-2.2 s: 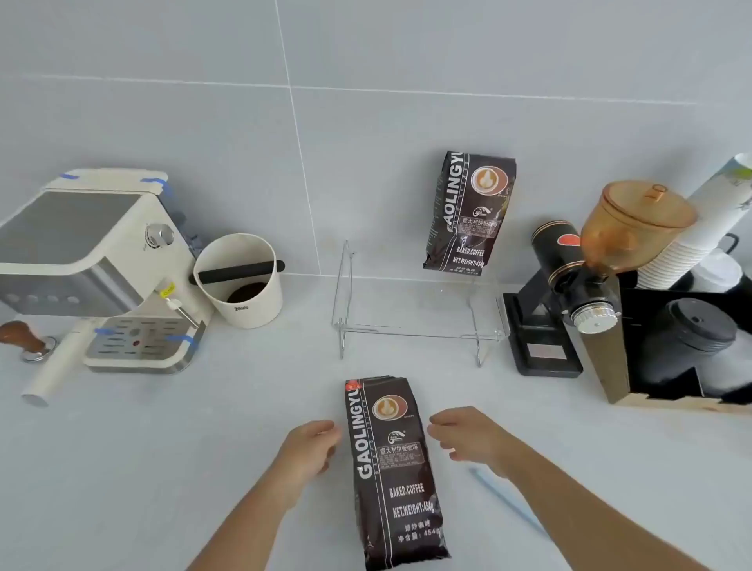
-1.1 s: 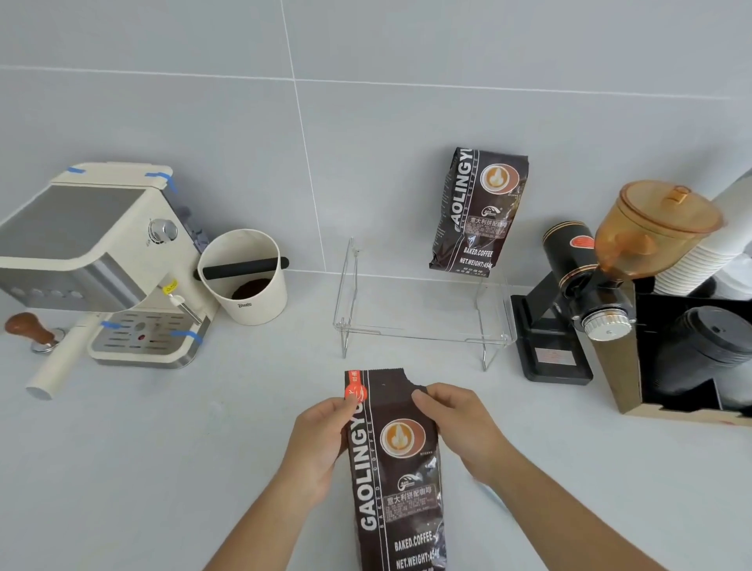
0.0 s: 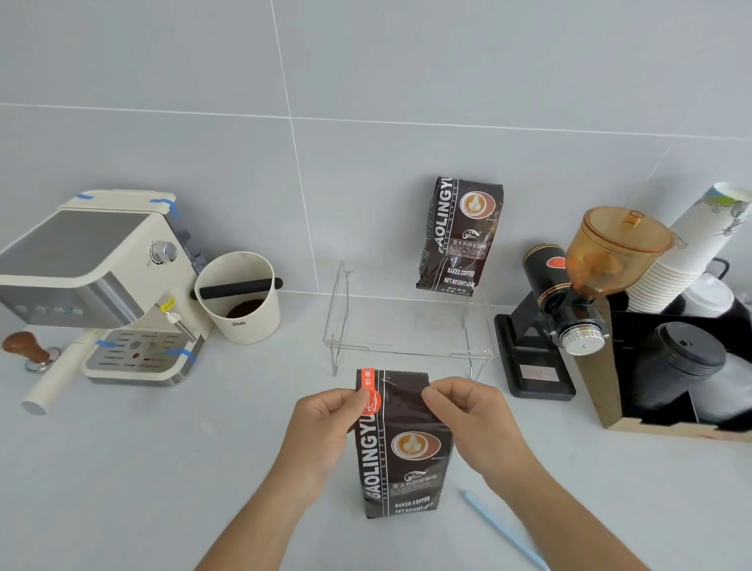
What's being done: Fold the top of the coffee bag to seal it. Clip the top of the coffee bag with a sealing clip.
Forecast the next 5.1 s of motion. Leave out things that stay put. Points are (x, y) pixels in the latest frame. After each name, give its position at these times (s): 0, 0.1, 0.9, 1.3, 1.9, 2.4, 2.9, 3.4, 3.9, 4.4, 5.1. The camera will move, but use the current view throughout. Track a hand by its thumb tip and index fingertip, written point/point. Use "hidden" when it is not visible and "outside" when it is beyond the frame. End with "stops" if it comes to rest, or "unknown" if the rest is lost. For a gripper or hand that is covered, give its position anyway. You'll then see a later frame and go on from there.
dark brown coffee bag: (403, 445) (401, 444) (397, 455) (397, 462) (398, 461) (398, 474) (404, 470) (405, 465) stops
light blue sealing clip: (505, 530) (505, 530) (505, 530) (505, 530) (505, 530) (505, 530) (505, 530) (505, 530) (505, 530) (526, 524) (557, 460)
left hand: (371, 389)/(383, 403) (368, 389)/(378, 401) (364, 415)/(367, 370) (365, 414)/(369, 414) (372, 436)/(380, 407) (373, 432)/(380, 430) (371, 431)/(382, 429) (367, 423)/(379, 415) (366, 417)/(373, 410) stops
right hand: (423, 394)/(418, 404) (421, 393)/(417, 405) (416, 413)/(403, 393) (413, 415)/(405, 415) (409, 414)/(404, 407) (417, 455)/(406, 448) (435, 430)/(430, 444) (447, 425)/(441, 425) (541, 522)/(535, 517) (549, 548)/(551, 560) (578, 471)/(574, 481)

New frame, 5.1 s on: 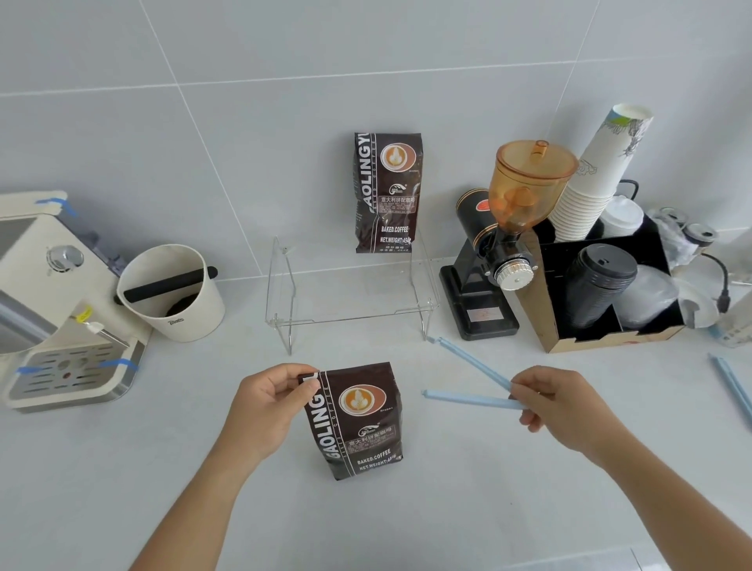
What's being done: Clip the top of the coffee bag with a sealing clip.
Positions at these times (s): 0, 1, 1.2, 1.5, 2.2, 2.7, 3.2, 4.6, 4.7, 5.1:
dark brown coffee bag: (356, 419) (354, 420) (354, 418) (352, 418) (353, 418) (348, 419) (349, 424) (349, 437) stops
light blue sealing clip: (478, 384) (347, 381) (336, 378) (333, 381) (333, 375) (325, 372) (324, 381) (322, 401) stops
left hand: (313, 384)/(321, 376) (313, 390)/(293, 377) (314, 387)/(284, 346) (312, 389)/(304, 360) (310, 395)/(310, 372) (296, 393)/(304, 372) (292, 396)/(296, 391) (296, 412)/(268, 420) stops
right hand: (517, 393)/(514, 402) (394, 356)/(392, 369) (387, 355)/(384, 370) (383, 355)/(380, 372) (380, 380)/(375, 370) (375, 372)/(375, 371) (377, 376)/(376, 374) (382, 391)/(378, 384) stops

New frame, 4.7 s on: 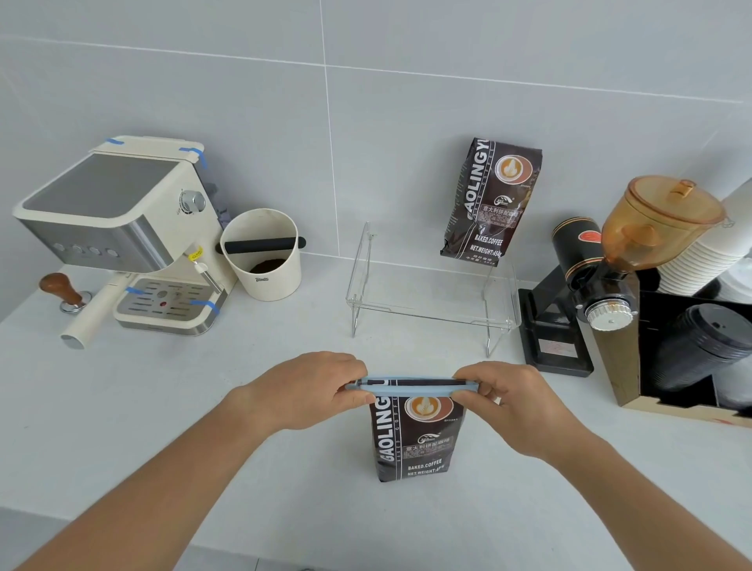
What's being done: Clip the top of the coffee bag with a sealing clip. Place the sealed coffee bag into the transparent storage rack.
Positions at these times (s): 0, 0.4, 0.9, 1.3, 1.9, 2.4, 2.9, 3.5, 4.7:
dark brown coffee bag: (417, 430) (416, 431) (418, 430) (418, 428) (412, 421) (414, 319) (417, 217) (413, 195) (411, 193)
light blue sealing clip: (414, 386) (414, 388) (415, 388) (415, 384) (409, 378) (412, 263) (419, 156) (416, 147) (413, 138)
left hand: (371, 391)/(343, 391) (371, 391)/(346, 395) (373, 388)/(358, 395) (389, 428)/(390, 393) (397, 454)/(389, 402) (397, 355)/(375, 309) (398, 247)/(383, 206) (396, 210)/(383, 185) (394, 205)/(390, 191)
right hand: (457, 395)/(454, 388) (455, 394)/(455, 391) (455, 400)/(453, 394) (444, 438)/(434, 389) (440, 456)/(434, 401) (445, 358)/(450, 301) (438, 257)/(449, 212) (428, 224)/(431, 196) (427, 208)/(425, 179)

